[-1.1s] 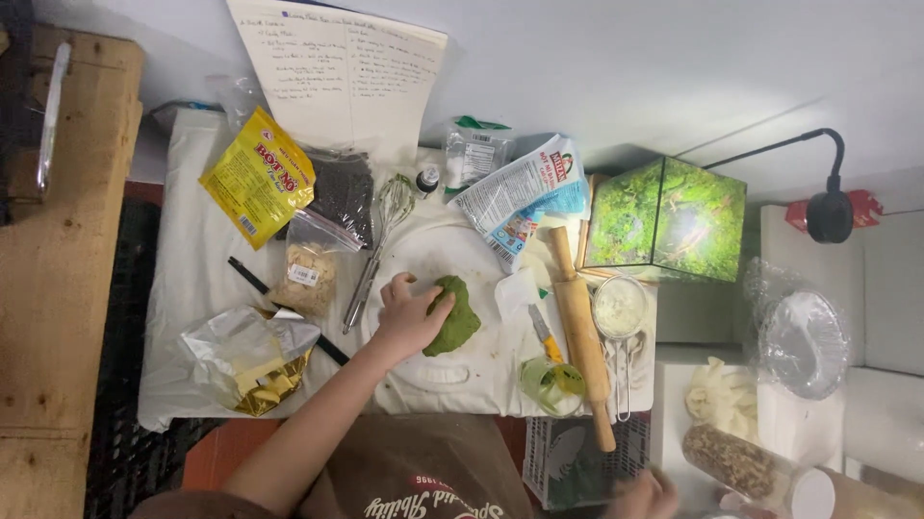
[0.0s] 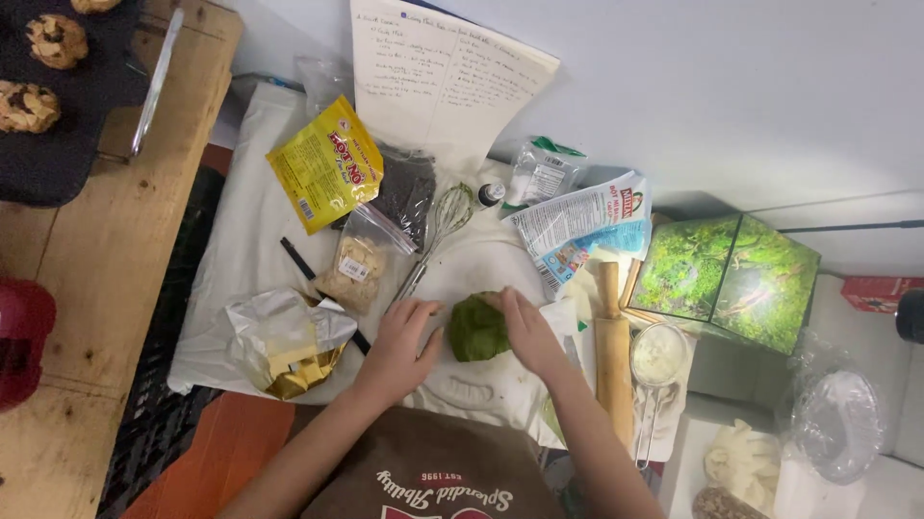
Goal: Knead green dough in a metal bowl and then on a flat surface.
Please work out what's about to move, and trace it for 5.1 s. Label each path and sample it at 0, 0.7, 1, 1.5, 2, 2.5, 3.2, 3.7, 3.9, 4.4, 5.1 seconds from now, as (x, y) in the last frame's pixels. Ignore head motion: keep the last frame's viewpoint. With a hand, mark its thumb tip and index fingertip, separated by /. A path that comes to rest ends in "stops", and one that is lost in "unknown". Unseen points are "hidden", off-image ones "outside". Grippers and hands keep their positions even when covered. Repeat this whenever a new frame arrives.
green dough ball: (479, 327) (472, 344) (463, 342) (469, 312) (471, 347) (475, 343) (477, 309) (477, 323) (483, 320) (476, 323) (474, 345)
left hand: (438, 334)/(440, 305) (454, 321)/(467, 283) (445, 316)/(448, 281) (450, 325)/(447, 318) (446, 321)/(450, 299) (477, 352)/(468, 317) (466, 317)/(469, 288) (485, 294)/(480, 282) (499, 295)/(488, 295) (493, 285)/(485, 253) (470, 341)/(492, 290)
right hand: (506, 289)/(486, 293) (500, 329)/(501, 328) (453, 313)/(464, 309) (479, 248)/(478, 269) (446, 395)/(471, 347) (478, 364)/(486, 317) (494, 284)/(494, 258) (492, 298)/(488, 288) (495, 294)/(497, 283) (486, 289)/(489, 274) (478, 345)/(490, 297)

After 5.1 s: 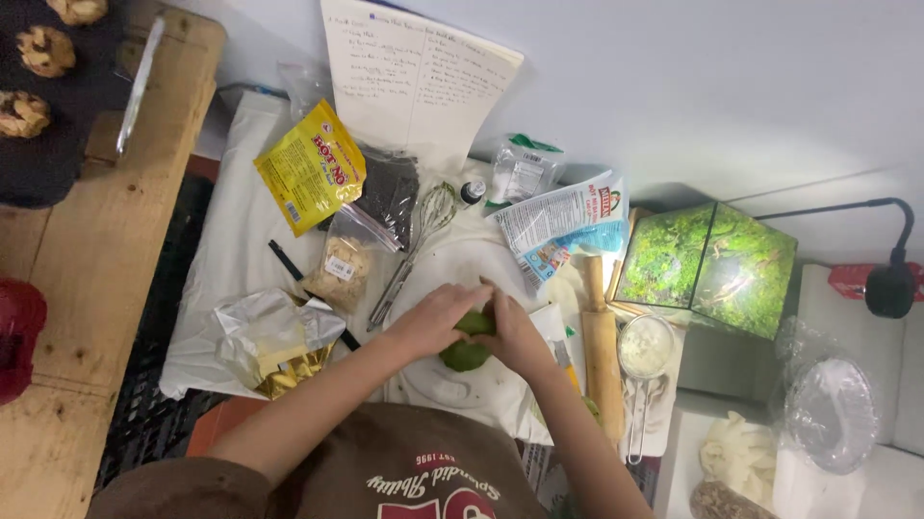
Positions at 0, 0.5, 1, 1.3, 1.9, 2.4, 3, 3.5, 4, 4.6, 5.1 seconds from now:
green dough ball: (469, 336) (478, 309) (477, 306) (475, 303) (465, 317) (471, 316) (463, 334) (470, 328) (464, 326) (476, 313) (474, 321)
left hand: (466, 332)/(485, 280) (453, 333)/(470, 315) (476, 313)/(456, 253) (474, 305)/(470, 256) (482, 275)/(470, 283) (460, 289)/(463, 282) (445, 314)/(448, 270) (481, 286)/(474, 284) (472, 277)/(474, 254) (462, 335)/(452, 277) (447, 343)/(458, 284)
right hand: (474, 336)/(484, 289) (481, 345)/(482, 323) (478, 316)/(498, 283) (483, 325)/(496, 290) (480, 276)/(483, 286) (512, 286)/(485, 303) (510, 339)/(492, 330) (475, 291)/(476, 293) (502, 275)/(500, 269) (499, 322)/(519, 300) (489, 334)/(506, 319)

